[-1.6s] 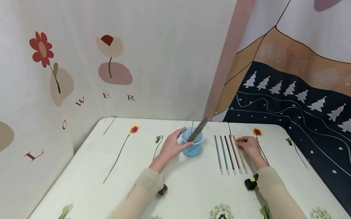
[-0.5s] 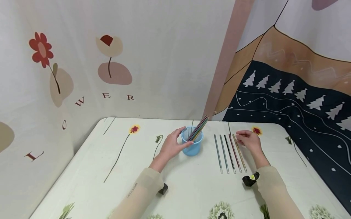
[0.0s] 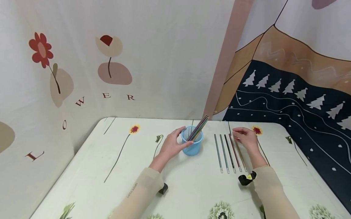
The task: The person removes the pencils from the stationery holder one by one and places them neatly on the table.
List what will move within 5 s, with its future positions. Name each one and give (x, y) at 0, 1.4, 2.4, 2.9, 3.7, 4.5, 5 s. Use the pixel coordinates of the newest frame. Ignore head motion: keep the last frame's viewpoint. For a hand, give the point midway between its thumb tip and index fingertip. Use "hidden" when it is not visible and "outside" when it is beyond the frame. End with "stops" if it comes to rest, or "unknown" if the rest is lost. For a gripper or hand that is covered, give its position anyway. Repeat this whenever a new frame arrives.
yellow pencil: (197, 135) (197, 135) (206, 128) (211, 124) (215, 121) (221, 123) (227, 125)
right hand: (229, 131) (206, 124) (205, 120) (211, 115) (217, 110) (225, 109) (232, 108)

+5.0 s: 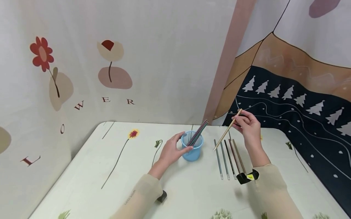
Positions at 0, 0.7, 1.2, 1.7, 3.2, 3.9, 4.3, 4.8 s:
yellow pencil: (228, 130) (238, 135) (242, 140) (245, 146) (247, 155) stops
right hand: (232, 113) (239, 116) (241, 122) (241, 129) (238, 139) (236, 141) stops

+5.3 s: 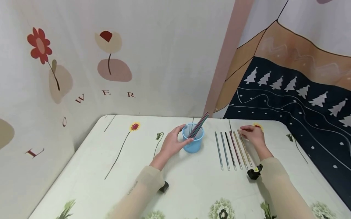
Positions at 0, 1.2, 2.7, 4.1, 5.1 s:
red pencil: hidden hidden (198, 127) (206, 121) (228, 117)
right hand: (236, 130) (224, 125) (201, 120) (209, 111) (231, 104)

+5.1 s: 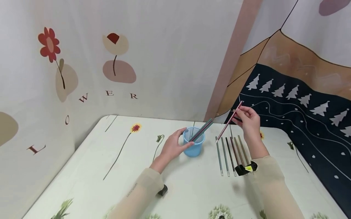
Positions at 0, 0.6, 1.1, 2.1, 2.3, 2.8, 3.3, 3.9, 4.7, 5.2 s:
red pencil: (230, 121) (243, 130) (252, 136) (254, 149) (254, 150) (252, 152) (251, 153) stops
right hand: (233, 109) (245, 115) (250, 121) (247, 133) (246, 136) (246, 138) (243, 141) (242, 142) (242, 136) (233, 132)

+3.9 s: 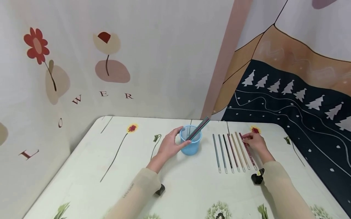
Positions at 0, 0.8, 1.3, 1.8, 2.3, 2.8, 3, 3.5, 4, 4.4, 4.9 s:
light teal pencil: hidden hidden hidden hidden hidden hidden (199, 129) (200, 130) (202, 128) (205, 126) (208, 123)
right hand: (239, 139) (239, 133) (230, 130) (221, 128) (212, 124) (203, 126) (201, 126) (200, 126) (204, 122) (208, 119) (212, 113)

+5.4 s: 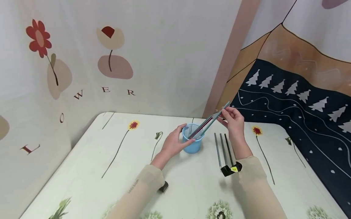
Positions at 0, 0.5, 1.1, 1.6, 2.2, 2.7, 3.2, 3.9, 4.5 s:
light teal pencil: (215, 119) (220, 116) (231, 119) (244, 124) (255, 131) (262, 136) (261, 144) (258, 148) (256, 149)
right hand: (219, 109) (224, 104) (232, 105) (243, 109) (255, 115) (258, 121) (255, 127) (251, 133) (250, 135)

